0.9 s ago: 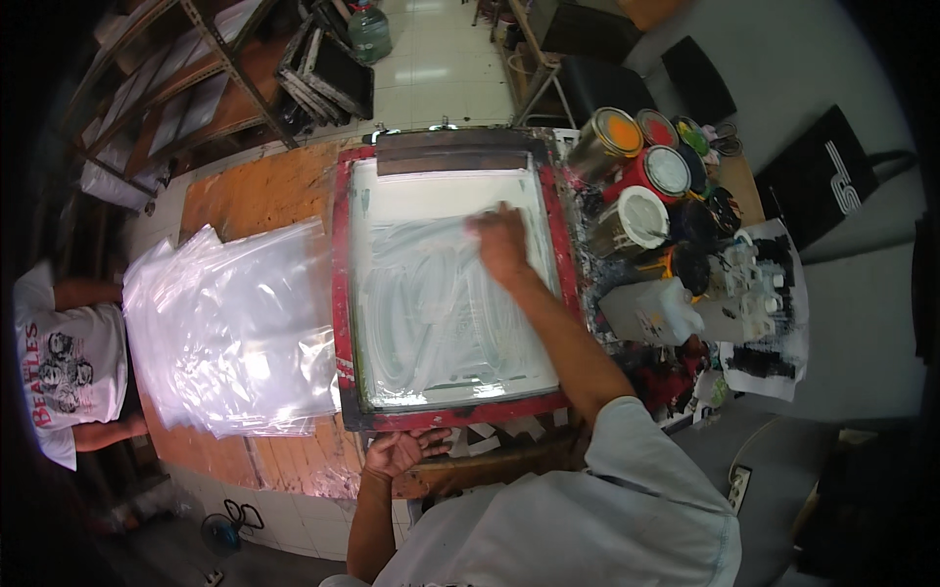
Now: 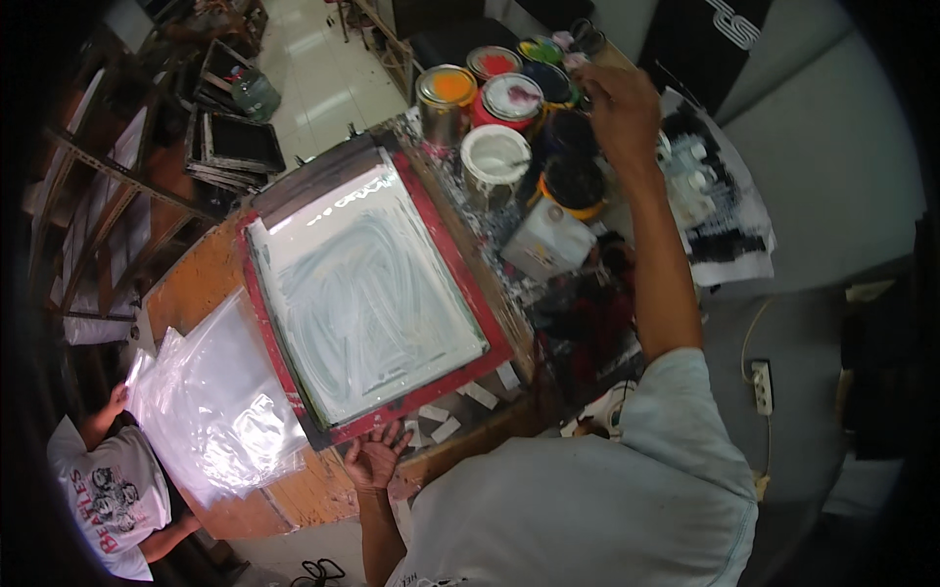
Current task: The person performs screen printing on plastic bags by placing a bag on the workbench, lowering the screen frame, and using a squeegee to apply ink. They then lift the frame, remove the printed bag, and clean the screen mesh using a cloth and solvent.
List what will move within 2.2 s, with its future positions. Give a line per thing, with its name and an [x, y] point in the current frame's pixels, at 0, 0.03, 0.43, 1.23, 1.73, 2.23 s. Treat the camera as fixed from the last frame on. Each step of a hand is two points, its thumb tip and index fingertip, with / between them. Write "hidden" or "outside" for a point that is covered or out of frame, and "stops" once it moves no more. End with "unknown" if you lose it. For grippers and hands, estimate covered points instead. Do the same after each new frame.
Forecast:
red screen printing frame: [367, 291] [368, 290] [372, 293] [366, 309] [356, 319] [354, 302]
dark red rag: [605, 301] [605, 301] [619, 293] [623, 293] [600, 305] [624, 297]
left hand: [354, 439]/[368, 427] [353, 438]/[368, 427] [340, 431]/[355, 423] [317, 425]/[345, 413] [307, 422]/[338, 413] [323, 436]/[358, 426]
right hand: [593, 89]/[588, 78] [611, 111]/[607, 97] [577, 320]/[585, 294] [636, 292]/[660, 253] [613, 306]/[593, 298] [446, 407]/[444, 380]

